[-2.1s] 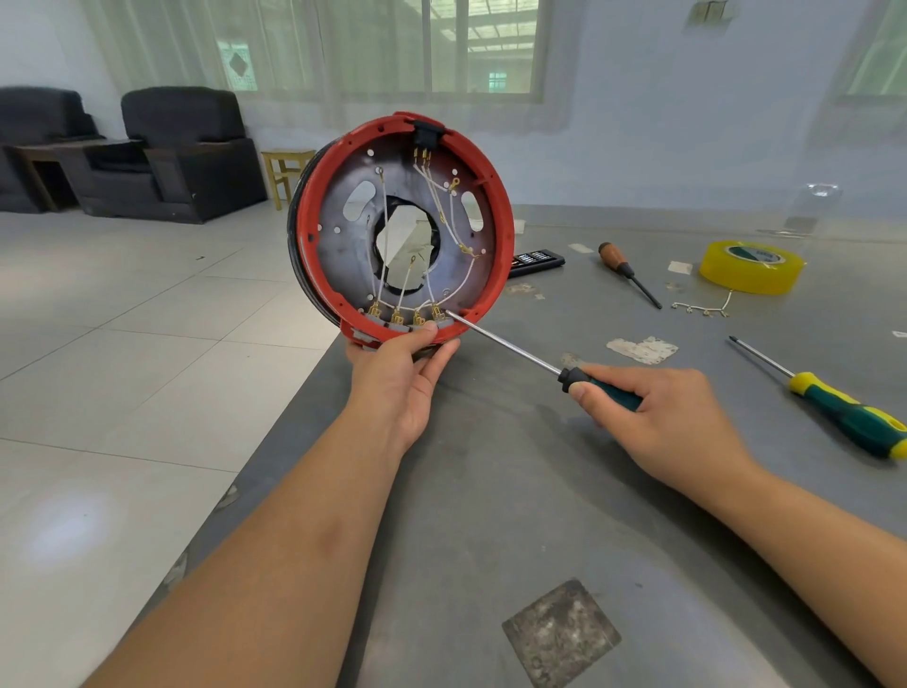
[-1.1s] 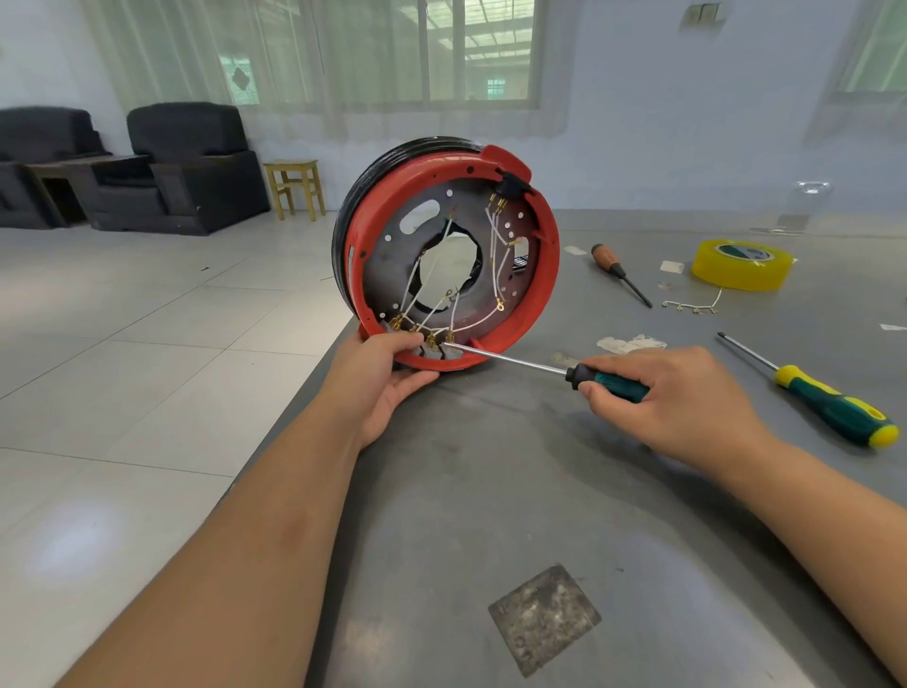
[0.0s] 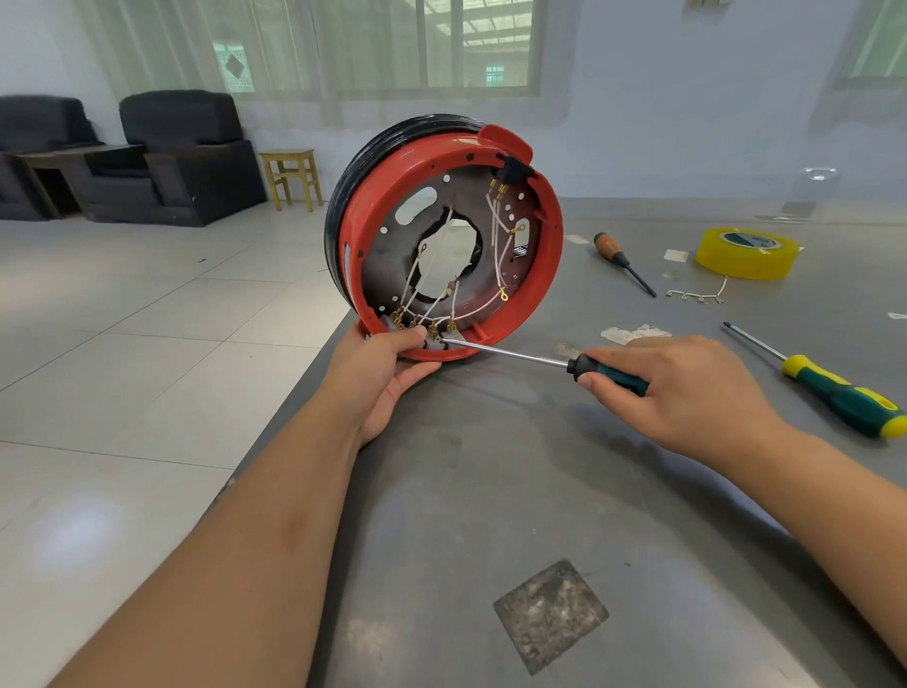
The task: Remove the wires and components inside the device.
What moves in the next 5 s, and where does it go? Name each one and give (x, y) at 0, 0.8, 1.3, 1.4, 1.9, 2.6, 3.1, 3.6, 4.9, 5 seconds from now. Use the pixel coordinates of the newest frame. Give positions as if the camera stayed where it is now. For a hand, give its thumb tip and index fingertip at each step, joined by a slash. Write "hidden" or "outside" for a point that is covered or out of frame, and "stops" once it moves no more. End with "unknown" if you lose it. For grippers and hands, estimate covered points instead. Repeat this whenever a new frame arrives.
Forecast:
round red and black appliance housing: (444, 240) (450, 239) (459, 244) (454, 242) (404, 231) (385, 227) (385, 229) (395, 229) (467, 232) (469, 233)
teal-handled flathead screwdriver: (563, 363) (562, 361) (564, 366) (561, 366) (535, 367) (519, 372) (518, 370) (588, 355) (625, 354) (625, 354)
left hand: (423, 336)/(411, 320) (426, 340)/(409, 319) (431, 344)/(408, 314) (428, 342)/(407, 316) (412, 332)/(405, 322) (404, 323)/(399, 320) (404, 321)/(404, 320) (404, 318)/(401, 318) (434, 313)/(431, 314) (436, 314)/(431, 315)
right hand: (591, 375)/(577, 361) (591, 368)/(573, 356) (590, 370)/(574, 356) (588, 373)/(570, 356) (564, 381)/(564, 369) (554, 382)/(550, 378) (553, 380)/(544, 379) (620, 370)/(610, 353) (453, 302)/(446, 296) (450, 304)/(448, 302)

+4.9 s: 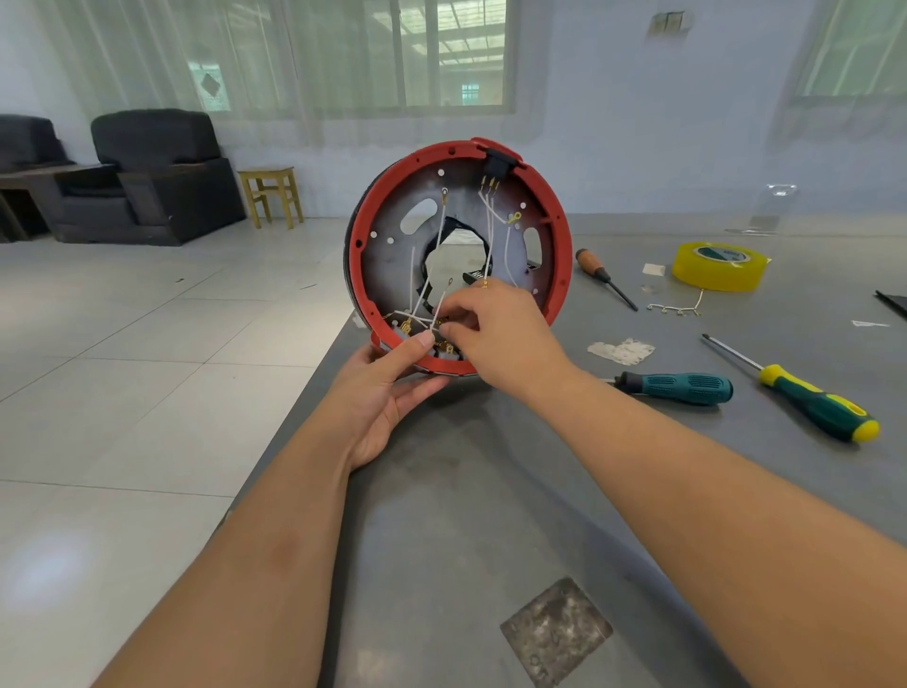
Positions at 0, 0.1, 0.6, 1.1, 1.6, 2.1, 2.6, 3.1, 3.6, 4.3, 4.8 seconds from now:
round red and black appliance housing: (458, 257) (460, 257) (450, 257) (418, 260) (410, 258) (403, 259) (417, 259) (408, 257) (425, 252) (416, 251) (445, 256)
teal-handled flathead screwdriver: (618, 382) (618, 382) (618, 382) (618, 382) (618, 382) (618, 382) (618, 382) (618, 382) (618, 382) (624, 397) (699, 386)
short white wire with brass terminals: hidden hidden (463, 293) (501, 276) (593, 316) (602, 329) (602, 313) (609, 311) (617, 308) stops
left hand: (429, 336)/(423, 336) (430, 337)/(424, 337) (425, 332)/(420, 334) (405, 319)/(411, 327) (401, 310)/(409, 324) (401, 309)/(407, 321) (409, 312)/(410, 325) (403, 311)/(407, 323) (409, 305)/(419, 321) (418, 307)/(438, 323) (454, 321)/(467, 333)
right hand: (446, 324)/(438, 318) (443, 326)/(441, 324) (494, 305)/(484, 312) (518, 294)/(516, 298) (615, 325)/(621, 319) (633, 339)/(616, 333) (586, 334)/(595, 342) (581, 330)/(598, 305) (515, 355)/(524, 337) (592, 388)/(589, 387) (684, 381)/(667, 377)

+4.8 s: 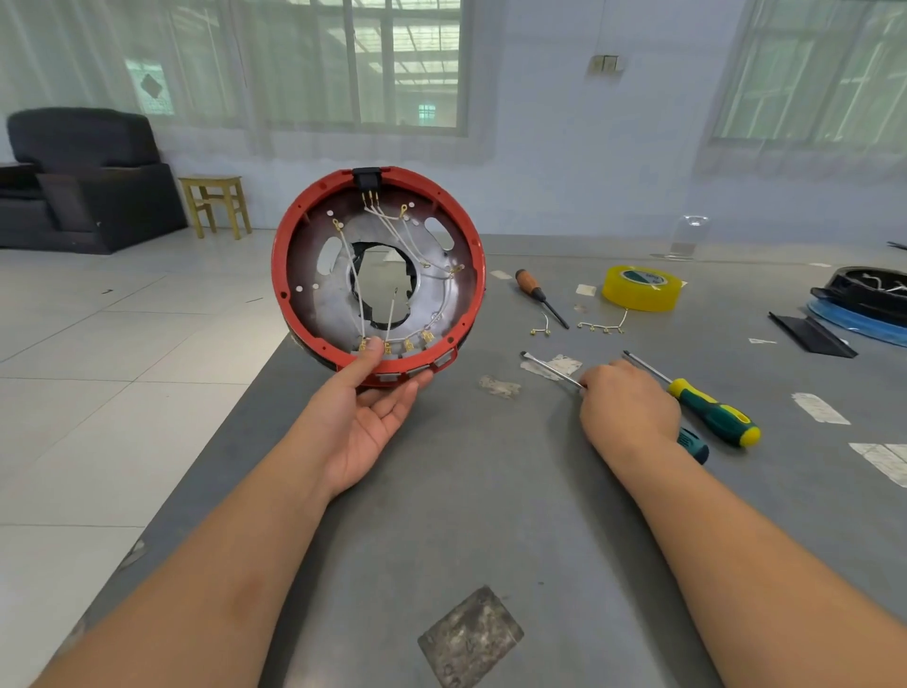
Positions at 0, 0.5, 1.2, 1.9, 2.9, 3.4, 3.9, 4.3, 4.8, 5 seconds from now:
round red and black appliance housing: (378, 277) (428, 275) (430, 289) (435, 285) (397, 265) (353, 268) (391, 270) (416, 284) (428, 288) (430, 289)
teal-handled flathead screwdriver: (609, 400) (595, 403) (595, 403) (595, 403) (579, 396) (544, 397) stops
left hand: (386, 340)/(402, 351) (437, 369)/(454, 371) (429, 377)/(432, 381) (430, 370)/(425, 373) (400, 353)/(372, 343) (383, 356)/(363, 351) (394, 357)/(363, 349) (395, 360)/(364, 341) (403, 362)/(367, 339) (405, 362)/(366, 340)
right hand: (603, 395)/(590, 391) (480, 345)/(476, 347) (481, 362)/(480, 356) (481, 362)/(462, 405) (580, 394)/(578, 402) (545, 395)/(536, 386) (540, 398)/(517, 380) (537, 397)/(537, 389) (541, 399)/(529, 380) (540, 400)/(528, 383)

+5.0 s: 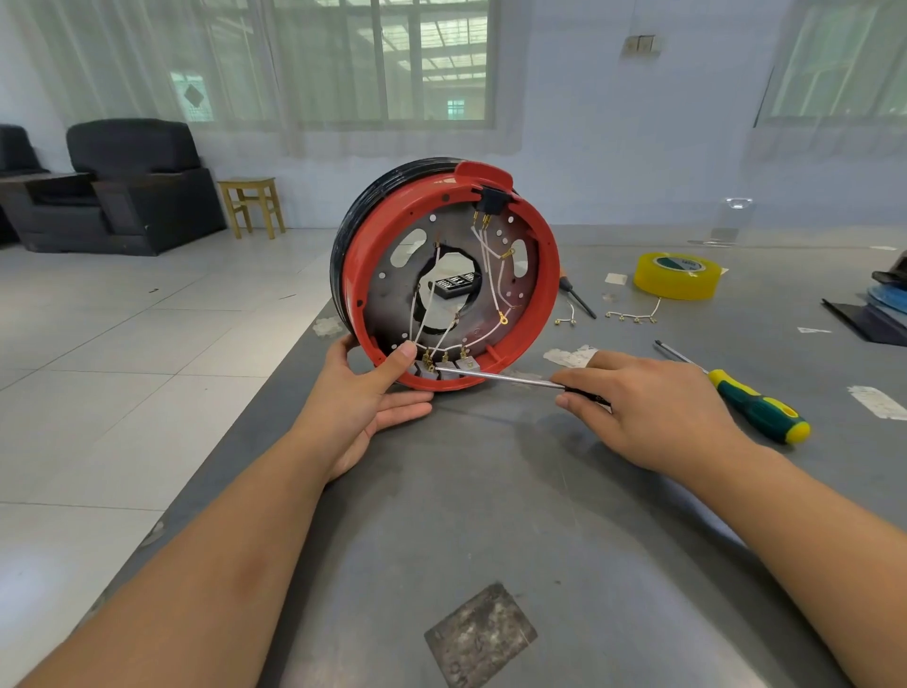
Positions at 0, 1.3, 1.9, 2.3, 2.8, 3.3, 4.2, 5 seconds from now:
round red and black appliance housing: (445, 275) (441, 270) (438, 272) (445, 273) (409, 262) (391, 259) (385, 261) (413, 260)
teal-handled flathead screwdriver: (561, 386) (554, 380) (561, 381) (562, 384) (538, 396) (519, 407) (605, 364) (593, 375)
left hand: (419, 350)/(382, 329) (415, 369)/(380, 336) (416, 371)/(378, 337) (419, 375)/(381, 337) (402, 360)/(363, 340) (394, 352)/(366, 346) (393, 351)/(359, 342) (405, 353)/(377, 339)
right hand: (560, 390)/(548, 373) (564, 391)/(560, 378) (569, 392)/(561, 376) (565, 392)/(556, 381) (535, 405)/(529, 386) (513, 418)/(519, 404) (596, 371)/(606, 366) (545, 348)/(546, 333)

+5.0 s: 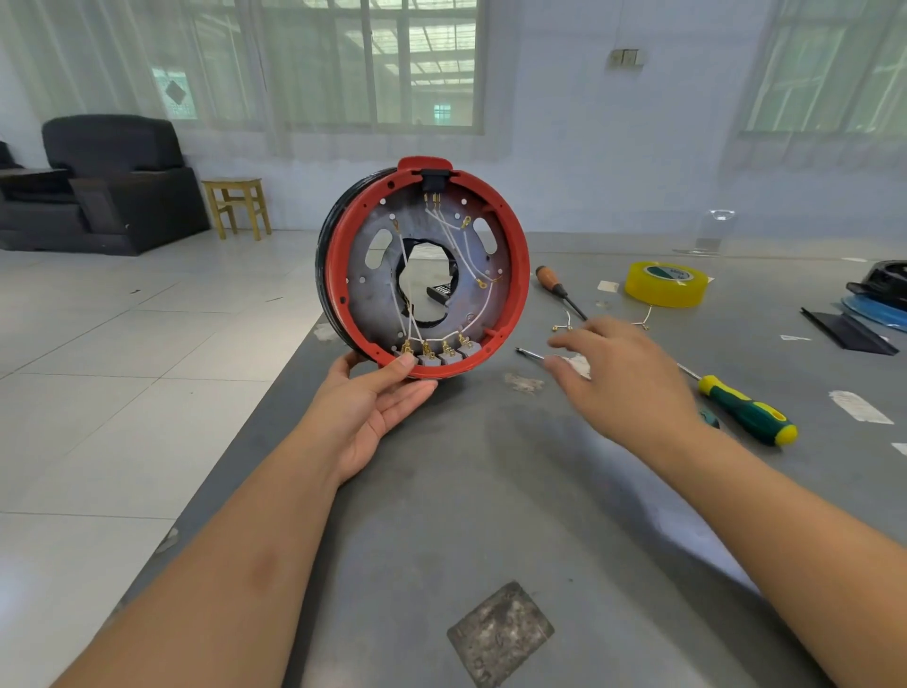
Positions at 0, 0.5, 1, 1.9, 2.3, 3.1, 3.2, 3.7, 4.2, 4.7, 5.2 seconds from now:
round red and black appliance housing: (422, 268) (431, 270) (432, 272) (405, 269) (401, 269) (412, 270) (407, 270) (402, 269) (422, 269) (448, 273) (438, 278)
short white wire with brass terminal: (415, 328) (418, 324) (432, 312) (553, 305) (544, 313) (546, 314) (546, 313) (554, 310) (570, 314) stops
left hand: (415, 359)/(383, 345) (419, 361)/(385, 342) (420, 362)/(379, 340) (409, 350)/(369, 339) (407, 352)/(367, 338) (413, 355)/(371, 335) (411, 353)/(370, 336) (407, 352)/(367, 338) (417, 353)/(398, 347) (426, 358)/(436, 366) (422, 367)/(426, 365)
right hand: (551, 355)/(550, 340) (429, 345)/(428, 342) (440, 333)/(436, 340) (561, 316)/(566, 318) (547, 318)/(561, 313) (549, 331)/(566, 341) (547, 326)/(561, 329) (542, 326)/(559, 330) (477, 337)/(475, 353) (491, 345)/(493, 347) (491, 343)/(488, 342)

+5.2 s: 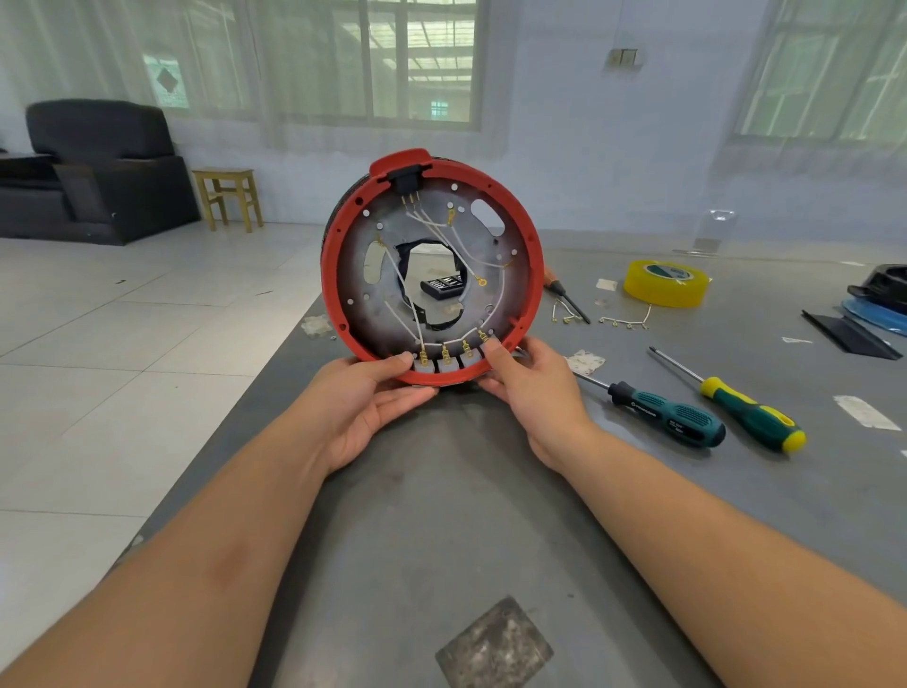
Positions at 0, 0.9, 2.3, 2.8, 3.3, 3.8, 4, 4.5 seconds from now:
round red and black appliance housing: (432, 270) (437, 268) (434, 269) (439, 272) (406, 261) (387, 259) stops
teal-handled flathead screwdriver: (609, 389) (595, 392) (557, 378) (559, 384) (538, 396) (521, 404) (516, 406) (545, 385)
left hand: (414, 363)/(418, 361) (410, 351)/(383, 336) (415, 360)/(376, 330) (419, 366)/(381, 332) (399, 356)/(360, 331) (392, 347)/(369, 340) (394, 348)/(363, 337) (392, 345)/(361, 335)
right hand: (488, 340)/(484, 338) (609, 394)/(618, 394) (589, 393)/(573, 363) (594, 396)/(570, 368) (564, 420)/(558, 386) (538, 424)/(544, 403) (532, 426)/(538, 406) (565, 411)/(559, 379)

